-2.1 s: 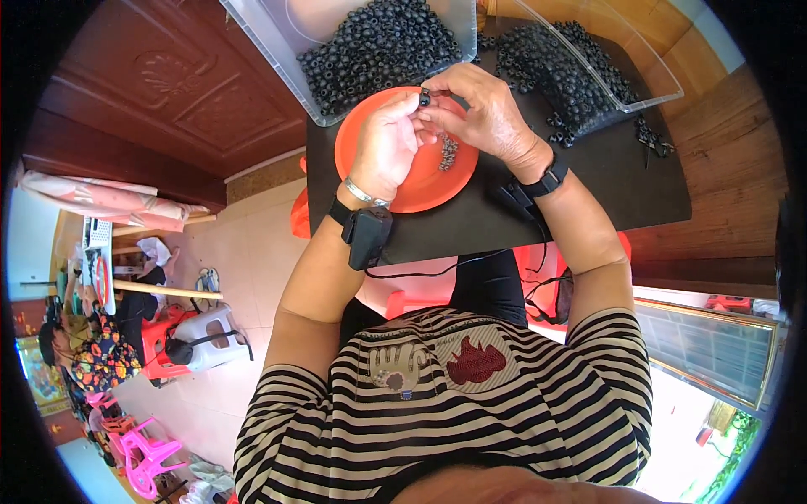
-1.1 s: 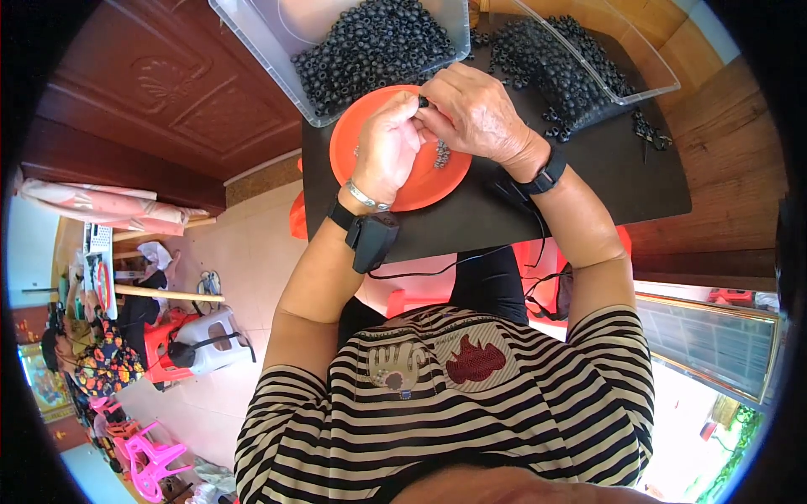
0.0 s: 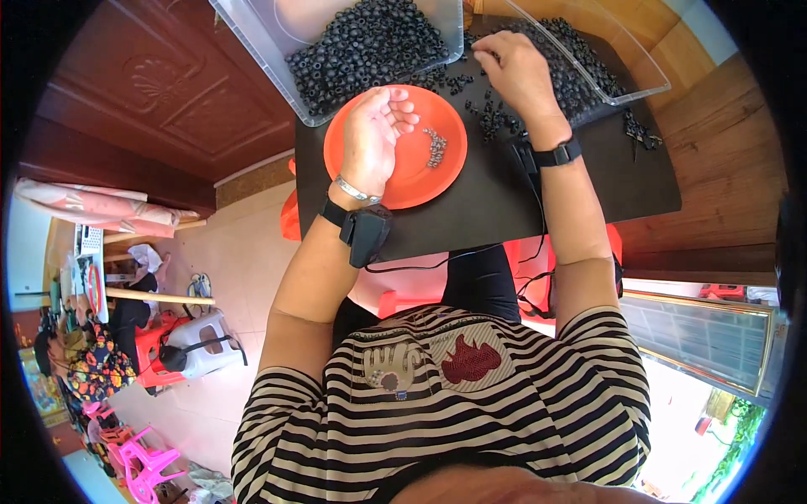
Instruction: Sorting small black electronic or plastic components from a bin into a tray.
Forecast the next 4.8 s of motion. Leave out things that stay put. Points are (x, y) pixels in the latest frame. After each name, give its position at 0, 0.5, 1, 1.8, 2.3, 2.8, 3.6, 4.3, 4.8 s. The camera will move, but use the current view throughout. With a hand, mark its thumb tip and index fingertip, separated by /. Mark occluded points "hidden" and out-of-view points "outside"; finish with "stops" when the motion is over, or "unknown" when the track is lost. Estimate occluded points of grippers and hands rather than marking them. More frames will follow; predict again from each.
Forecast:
left hand: (382, 90)/(400, 97) (388, 94)/(405, 100) (389, 93)/(405, 100) (389, 94)/(406, 101) (391, 95)/(409, 101) (392, 96)/(410, 102) (407, 98)/(419, 99) stops
right hand: (481, 54)/(481, 46) (464, 84)/(462, 76) (483, 84)/(480, 78) (511, 79)/(502, 72) (490, 87)/(494, 81) (479, 81)/(475, 69) (425, 107)/(416, 80) (426, 107)/(427, 90) (426, 107)/(427, 88)

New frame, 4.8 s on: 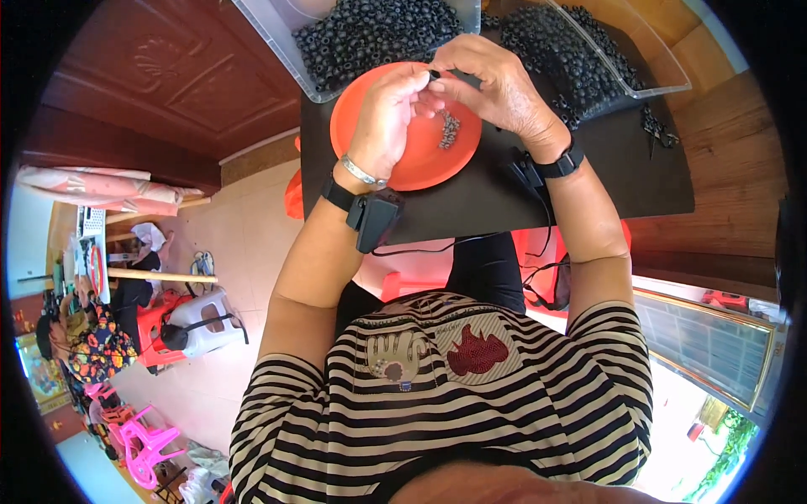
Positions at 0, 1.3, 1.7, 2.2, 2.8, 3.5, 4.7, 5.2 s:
black plastic cord lock housing: (434, 76) (409, 68) (430, 74) (417, 68) (418, 70) (428, 73) (419, 74) (407, 69)
left hand: (420, 72)/(434, 74) (395, 69)/(411, 73) (416, 73)/(432, 79) (399, 66)/(423, 76) (400, 65)/(421, 75) (413, 72)/(432, 83) (405, 71)/(426, 78) (393, 67)/(411, 76)
right hand: (440, 85)/(442, 66) (437, 66)/(434, 72) (436, 66)/(428, 71) (436, 67)/(427, 72) (436, 76)/(432, 77) (452, 52)/(445, 51) (446, 61)/(446, 53) (491, 72)/(495, 68)

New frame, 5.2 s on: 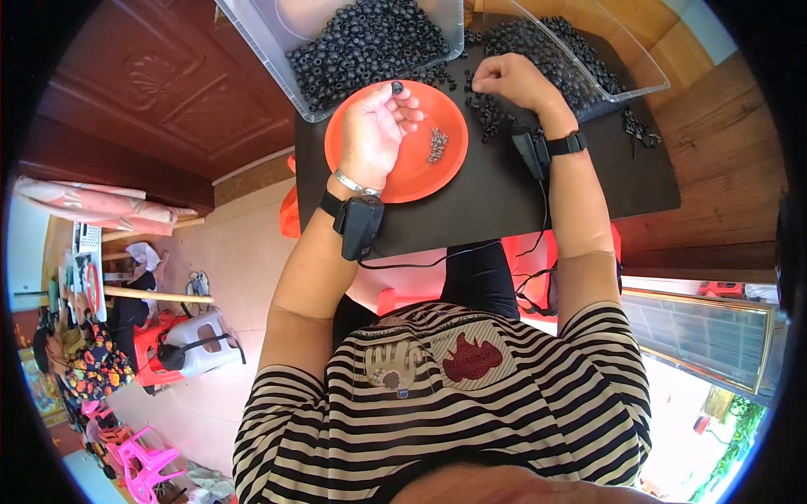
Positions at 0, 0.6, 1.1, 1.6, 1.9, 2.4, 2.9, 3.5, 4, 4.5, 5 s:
black plastic cord lock housing: (396, 87) (401, 87) (410, 92) (412, 93) (415, 93) (419, 99) (417, 102) (413, 93) stops
small black plastic plunger: hidden hidden (435, 82) (434, 84) (430, 83) (422, 95) (419, 92) stops
left hand: (383, 86)/(400, 94) (387, 86)/(405, 95) (396, 91)/(414, 99) (399, 90)/(416, 100) (401, 92)/(418, 101) (407, 96)/(421, 102) (407, 96)/(420, 103) (398, 89)/(415, 93) (399, 88)/(418, 90) stops
right hand: (476, 87)/(479, 82) (465, 81)/(464, 73) (441, 79)/(428, 77) (442, 81)/(430, 76) (435, 80)/(429, 80) (427, 89)/(429, 85) (426, 95)/(429, 88) (424, 99)/(418, 81) (423, 99)/(416, 81) stops

